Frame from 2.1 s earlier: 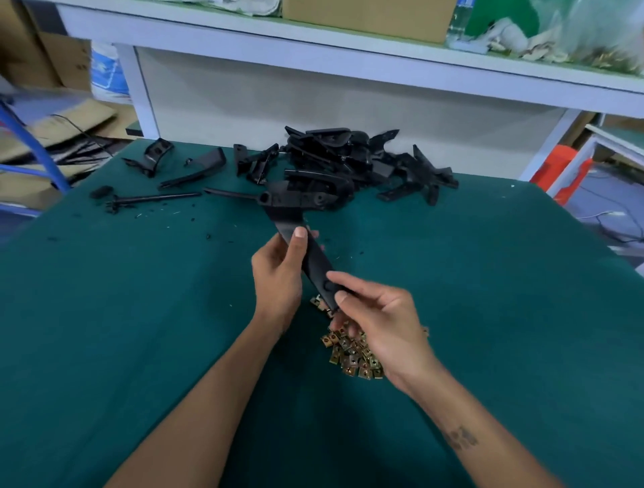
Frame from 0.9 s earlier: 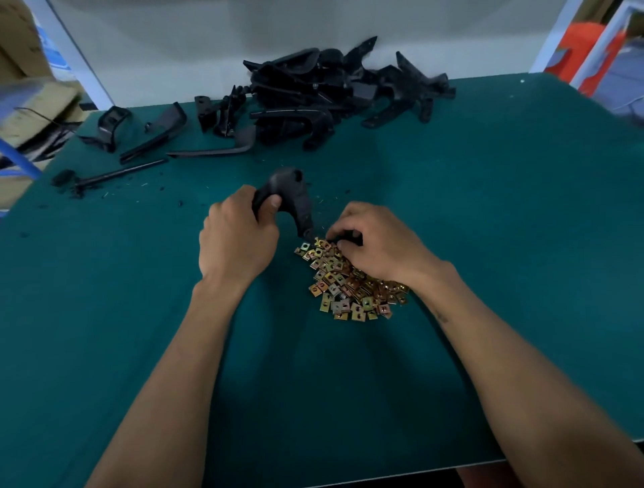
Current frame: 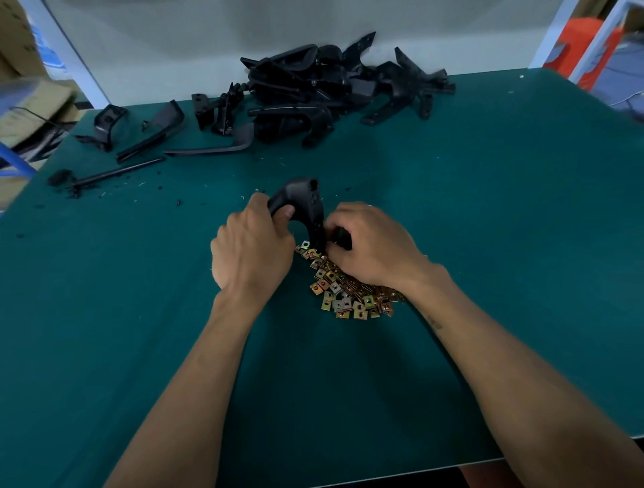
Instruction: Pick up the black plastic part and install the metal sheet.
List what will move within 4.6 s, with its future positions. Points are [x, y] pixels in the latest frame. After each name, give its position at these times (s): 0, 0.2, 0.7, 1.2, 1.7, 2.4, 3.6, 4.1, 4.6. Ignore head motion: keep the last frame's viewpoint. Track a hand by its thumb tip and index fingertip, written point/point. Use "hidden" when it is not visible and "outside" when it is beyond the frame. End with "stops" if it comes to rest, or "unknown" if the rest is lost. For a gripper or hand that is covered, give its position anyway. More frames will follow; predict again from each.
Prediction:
black L-shaped plastic part: [299, 200] [276, 188] [286, 187] [293, 189] [293, 187] [289, 188] [281, 182] [281, 181] [301, 191]
small brass metal clip: hidden [326, 237] [348, 200] [333, 214] [328, 209] [325, 213] [312, 208] [312, 206] [327, 223]
left hand: [283, 203]/[266, 219] [264, 193]/[258, 217] [277, 195]/[275, 212] [282, 194]/[275, 214] [295, 189]/[276, 211] [292, 187]/[271, 215] [288, 182]/[261, 219] [286, 181]/[264, 216] [304, 194]/[275, 222]
right hand: [325, 241]/[326, 239] [325, 240]/[328, 235] [346, 207]/[339, 197] [331, 211]/[332, 202] [329, 213]/[329, 198] [324, 213]/[329, 207] [352, 203]/[337, 204] [330, 236]/[332, 235] [347, 200]/[345, 187]

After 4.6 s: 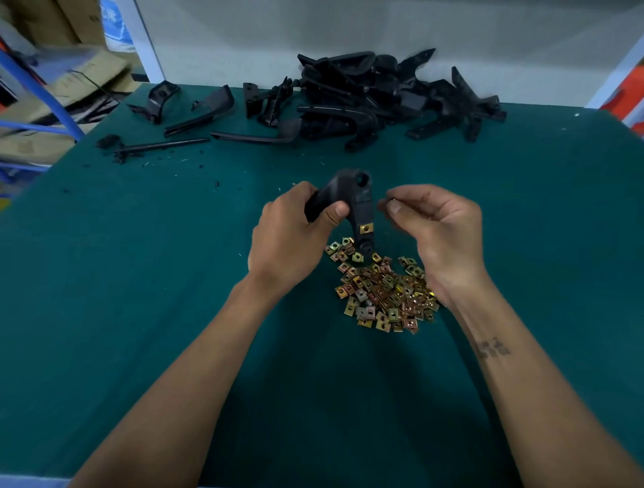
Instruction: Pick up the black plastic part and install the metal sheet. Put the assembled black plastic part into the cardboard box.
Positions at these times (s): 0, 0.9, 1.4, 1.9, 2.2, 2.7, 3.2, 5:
black L-shaped plastic part: [346, 192] [348, 196] [349, 196] [343, 192] [343, 189] [325, 175] [604, 304] hidden
small brass metal clip: [366, 228] [369, 232] [369, 232] [363, 227] [360, 217] [354, 201] [637, 366] hidden
small brass metal clip: [387, 199] [378, 195] [378, 196] [367, 196] [364, 195] [342, 169] outside hidden
left hand: [350, 195]/[313, 219] [352, 197]/[316, 220] [356, 198]/[316, 220] [352, 195]/[310, 218] [349, 196]/[308, 220] [319, 182]/[313, 203] [584, 309]/[550, 312] [425, 213]/[444, 215]
right hand: [388, 209]/[391, 195] [381, 202]/[395, 196] [381, 203]/[397, 193] [373, 209]/[378, 197] [359, 217]/[373, 177] [394, 202]/[387, 197] [597, 344]/outside outside

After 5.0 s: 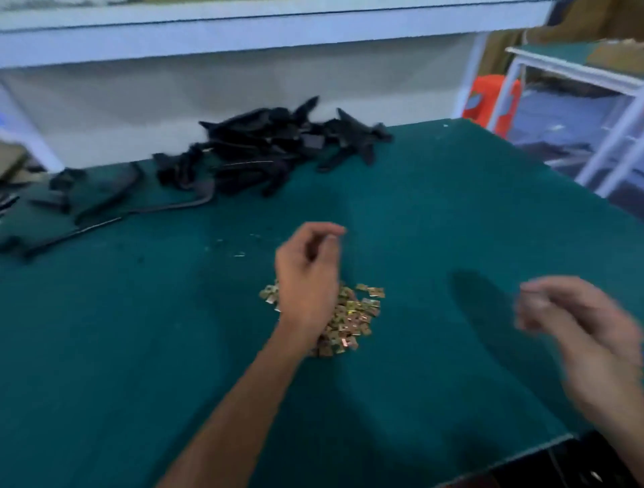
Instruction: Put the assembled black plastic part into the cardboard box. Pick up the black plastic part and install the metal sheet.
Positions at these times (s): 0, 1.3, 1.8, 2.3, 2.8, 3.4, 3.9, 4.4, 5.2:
black L-shaped plastic part: [260, 168] [280, 178] [265, 235] [276, 254] [275, 242] [241, 245] [255, 251] [269, 258] [275, 262]
left hand: [329, 242]/[344, 240] [248, 249]/[260, 247] [256, 235]/[299, 230] [257, 235]/[321, 244] [303, 265]/[257, 219] [241, 249]/[228, 256] [278, 255]/[248, 257] [291, 264]/[265, 269] [294, 267]/[271, 267]
right hand: [528, 300]/[524, 297] [298, 167]/[316, 181] [306, 209]/[337, 184] [274, 197]/[283, 203] [261, 201]/[259, 219] [312, 269]/[307, 268] [305, 287]/[300, 288] [312, 237]/[305, 225] [311, 238]/[311, 226]

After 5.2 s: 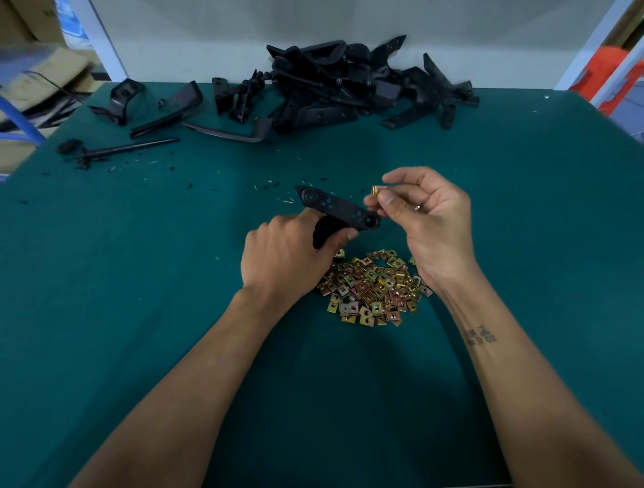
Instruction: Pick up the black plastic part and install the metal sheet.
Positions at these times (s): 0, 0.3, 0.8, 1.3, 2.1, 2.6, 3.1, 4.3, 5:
black L-shaped plastic part: [332, 215] [333, 216] [336, 217] [335, 217] [332, 216] [307, 191] [310, 194] [340, 217] [347, 223]
small brass metal clip: [377, 190] [377, 193] [384, 190] [367, 203] [363, 210] [325, 179] [329, 182] [369, 218] [376, 226]
left hand: [353, 225]/[324, 220] [355, 225]/[326, 219] [357, 227]/[328, 220] [356, 227]/[325, 220] [353, 224]/[323, 225] [326, 196]/[300, 215] [326, 198]/[299, 222] [356, 224]/[330, 224] [364, 231]/[334, 227]
right hand: [379, 196]/[383, 182] [382, 197]/[379, 183] [389, 192]/[379, 187] [366, 200]/[369, 191] [370, 205]/[367, 208] [371, 200]/[355, 197] [341, 236]/[332, 227] [370, 183]/[371, 172] [364, 188]/[369, 183]

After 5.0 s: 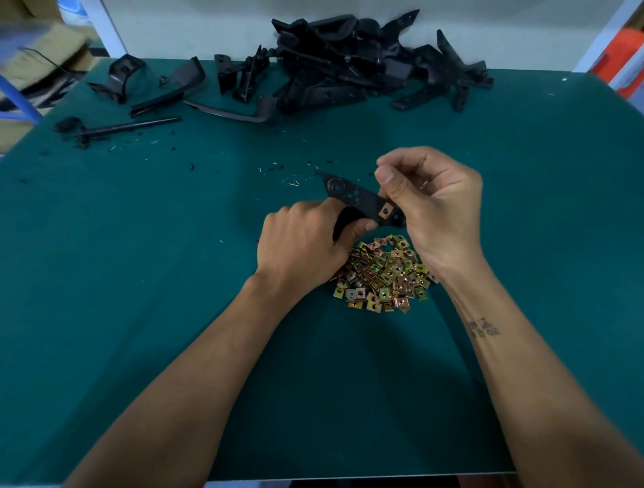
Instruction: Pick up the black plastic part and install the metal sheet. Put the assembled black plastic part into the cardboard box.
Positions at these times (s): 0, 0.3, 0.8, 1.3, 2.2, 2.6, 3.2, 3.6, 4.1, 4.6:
black L-shaped plastic part: [355, 206] [358, 207] [357, 207] [356, 208] [416, 188] outside hidden hidden hidden hidden
small brass metal clip: [385, 210] [390, 214] [389, 218] [400, 196] [423, 146] outside hidden hidden hidden hidden
small brass metal clip: [379, 168] [377, 175] [369, 179] [363, 191] [381, 160] outside hidden hidden hidden hidden
left hand: [373, 215]/[342, 210] [379, 220]/[348, 212] [378, 218]/[347, 211] [374, 218]/[337, 226] [413, 201]/[396, 225] outside outside outside [308, 169]/[326, 167] [308, 174]/[325, 164]
right hand: [375, 169]/[381, 164] [375, 172]/[382, 176] [372, 179]/[367, 169] [366, 185]/[371, 188] [443, 271]/[438, 263] outside outside outside [427, 142]/[418, 138] [384, 86]/[408, 104]

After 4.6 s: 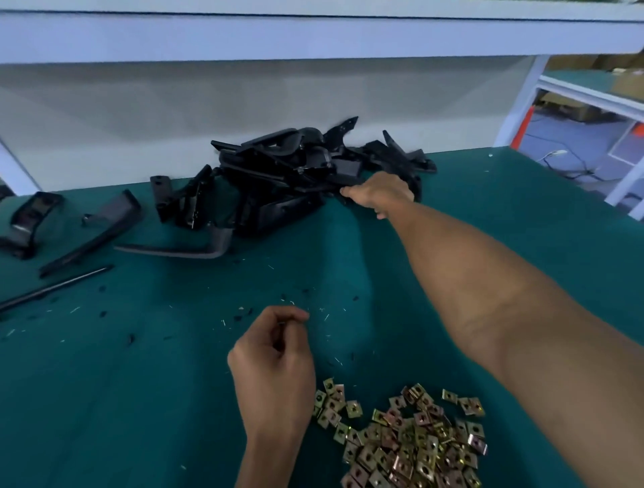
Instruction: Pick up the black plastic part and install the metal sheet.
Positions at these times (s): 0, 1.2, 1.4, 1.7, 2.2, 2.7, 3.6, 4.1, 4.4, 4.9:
black L-shaped plastic part: [372, 185] [375, 289] [291, 334] [191, 335] [232, 341] [315, 341] [315, 348] [319, 347] [330, 353] [331, 352]
small brass metal clip: hidden hidden hidden hidden hidden hidden [364, 366] [390, 324] [389, 326] [376, 348]
left hand: [288, 327]/[310, 318] [349, 350]/[352, 342] [289, 342]/[313, 383] [200, 349]/[209, 330] [259, 343]/[249, 383] [342, 366]/[302, 371] [342, 364]/[301, 387] [348, 370]/[309, 369] [361, 376]/[324, 369] [356, 374]/[320, 381]
right hand: [341, 190]/[367, 201] [401, 384]/[461, 373] [330, 444]/[389, 450] [331, 410]/[369, 414] [330, 385]/[321, 383] [358, 398]/[336, 396] [364, 379]/[362, 367] [389, 334]/[388, 325] [389, 333]/[390, 320] [374, 343]/[382, 345]

